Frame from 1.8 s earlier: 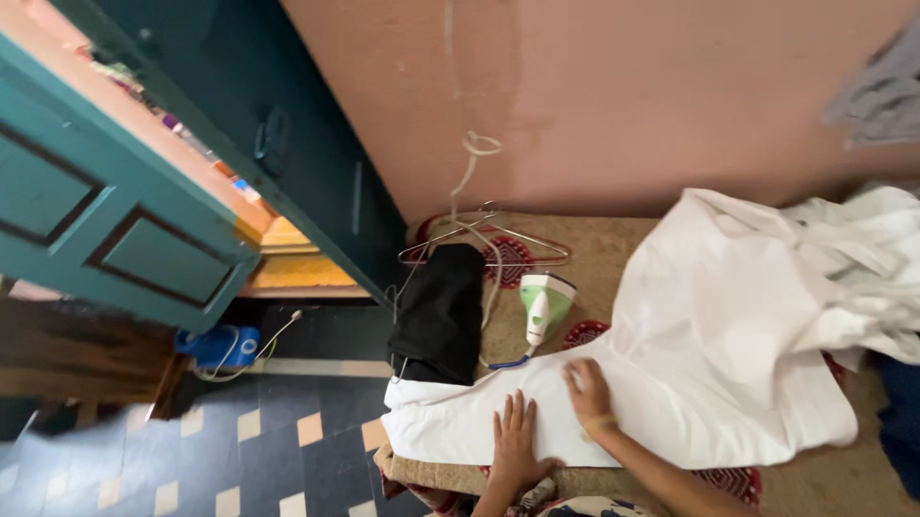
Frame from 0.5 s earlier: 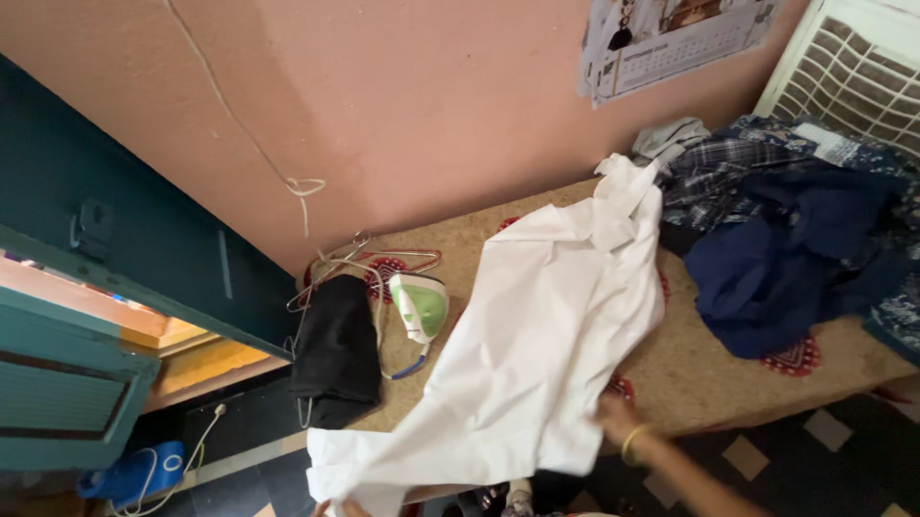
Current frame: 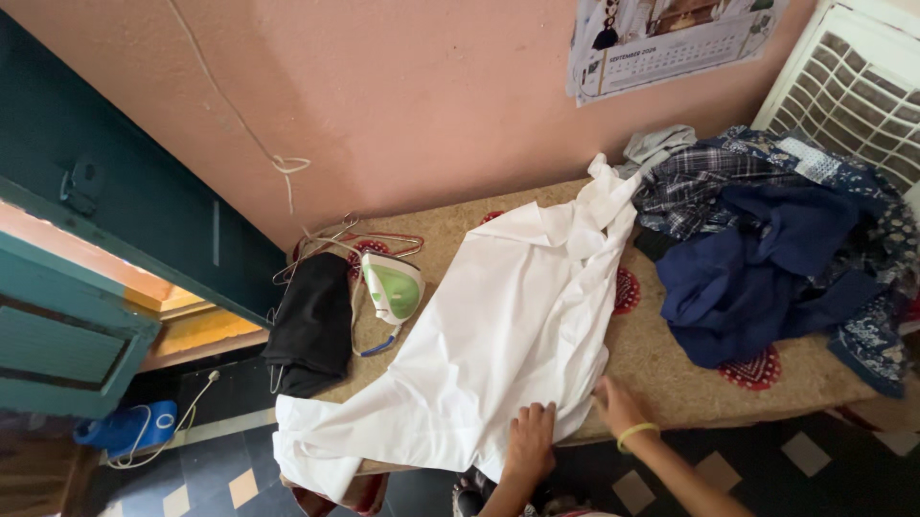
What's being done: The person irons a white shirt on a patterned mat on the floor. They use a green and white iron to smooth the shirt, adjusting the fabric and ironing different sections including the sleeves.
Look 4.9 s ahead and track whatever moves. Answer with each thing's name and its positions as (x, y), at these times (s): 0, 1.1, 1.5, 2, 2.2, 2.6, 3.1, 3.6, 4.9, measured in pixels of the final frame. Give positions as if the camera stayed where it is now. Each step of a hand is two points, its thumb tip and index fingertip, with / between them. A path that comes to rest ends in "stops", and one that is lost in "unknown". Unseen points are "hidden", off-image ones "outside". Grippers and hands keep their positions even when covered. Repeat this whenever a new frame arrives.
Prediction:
white shirt: (496, 345) outside (343, 383) (316, 424) (338, 409) (423, 389) (423, 399) (413, 394) (413, 394)
green and white iron: (391, 287) (391, 287) (391, 287) (391, 287) (391, 287) (391, 287) (391, 287) (391, 287) (378, 240)
left hand: (550, 446)/(550, 407) (218, 500)/(206, 475) (67, 350)/(57, 312) (145, 331)/(127, 294) (173, 336)/(156, 298) (308, 358)/(280, 346) (454, 399)/(432, 362) (447, 392)/(417, 356) (425, 402)/(400, 374)
right hand: (589, 395)/(594, 379) (549, 354)/(542, 340) (680, 301)/(671, 285) (698, 395)/(702, 371) (712, 401)/(717, 376) (671, 310)/(695, 301) (705, 298)/(722, 308) (653, 329)/(685, 316) (353, 275)/(369, 271)

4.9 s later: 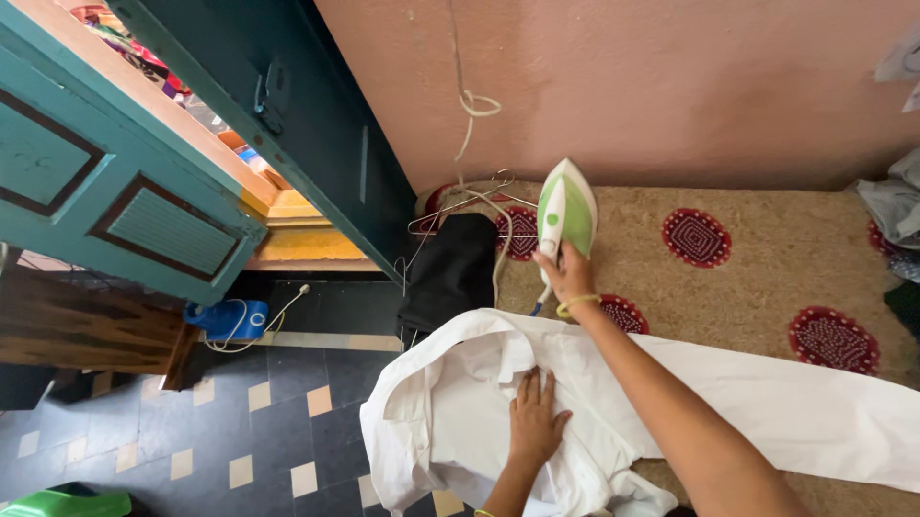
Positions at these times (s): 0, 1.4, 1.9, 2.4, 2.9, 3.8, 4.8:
green and white iron: (565, 220) (627, 400) (617, 379) (649, 413) (613, 382) (621, 404) (749, 402)
left hand: (568, 414)/(546, 374) (564, 374)/(546, 340) (560, 370)/(545, 338) (564, 373)/(544, 339) (589, 415)/(558, 369) (594, 429)/(556, 376) (594, 433)/(553, 380)
right hand: (533, 256)/(549, 254) (615, 394)/(636, 392) (600, 369)/(619, 359) (637, 406)/(659, 402) (597, 366)/(621, 360) (600, 387)/(627, 379) (735, 376)/(763, 378)

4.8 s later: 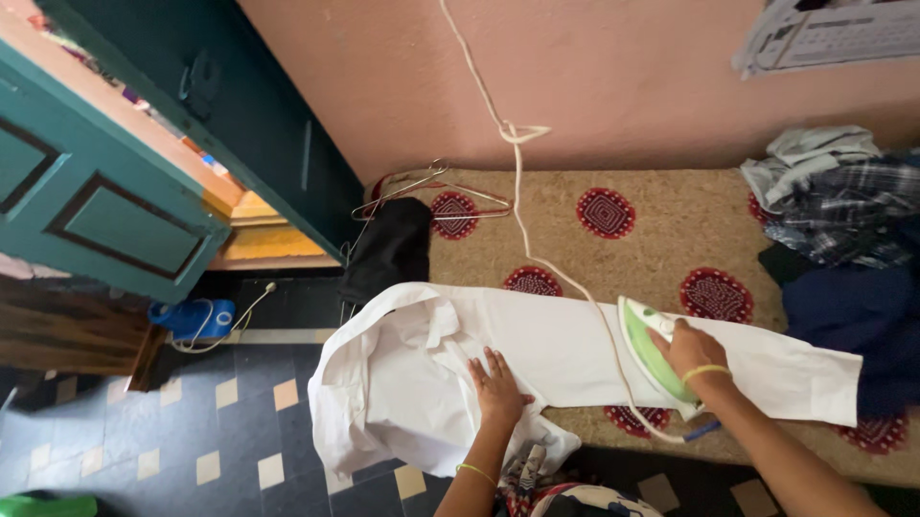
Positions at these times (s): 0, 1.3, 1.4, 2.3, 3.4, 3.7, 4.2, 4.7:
white shirt: (496, 366) (496, 366) (496, 366) (496, 366) (496, 366) (496, 366) (519, 358) (493, 348)
green and white iron: (657, 353) (672, 362) (662, 361) (525, 305) (653, 377) (725, 373) (705, 407) (632, 365)
left hand: (532, 398)/(493, 351) (524, 417)/(498, 332) (523, 413)/(482, 330) (530, 408)/(484, 328) (529, 397)/(486, 332) (556, 369)/(526, 326) (479, 313)/(465, 297) (447, 292)/(435, 292)
right hand: (649, 333)/(675, 334) (671, 341)/(699, 350) (657, 345)/(687, 343) (516, 299)/(534, 290) (646, 361)/(671, 370) (727, 354)/(753, 371) (705, 387)/(731, 402) (630, 345)/(655, 356)

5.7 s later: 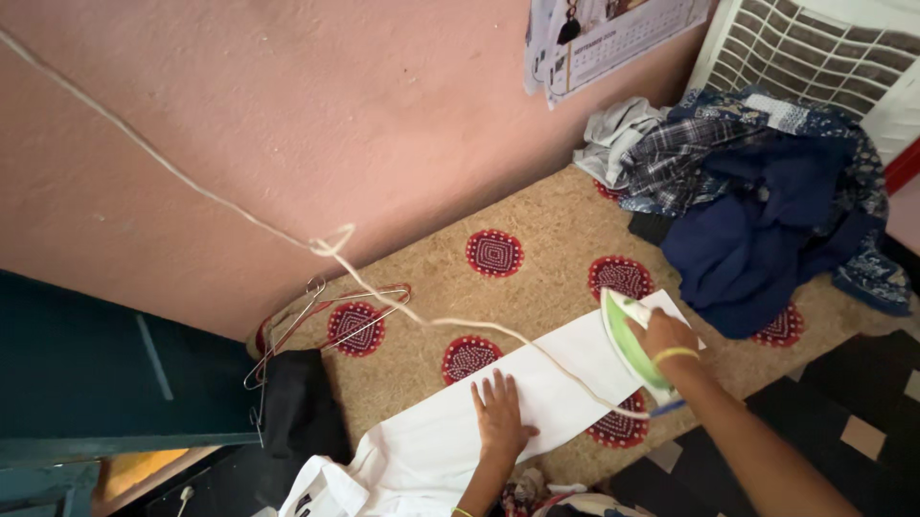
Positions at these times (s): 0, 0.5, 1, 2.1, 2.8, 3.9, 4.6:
green and white iron: (635, 339) (652, 325) (698, 340) (699, 318) (752, 400) (361, 326) (362, 359)
left hand: (537, 427)/(508, 372) (568, 420)/(538, 368) (574, 416)/(550, 362) (562, 395)/(549, 365) (573, 411)/(523, 366) (323, 430)/(326, 424) (343, 431)/(289, 445)
right hand: (629, 319)/(656, 320) (644, 308)/(670, 313) (692, 321)/(720, 327) (689, 296)/(716, 300) (731, 372)/(745, 373) (343, 376)/(359, 354) (475, 367)/(478, 353)

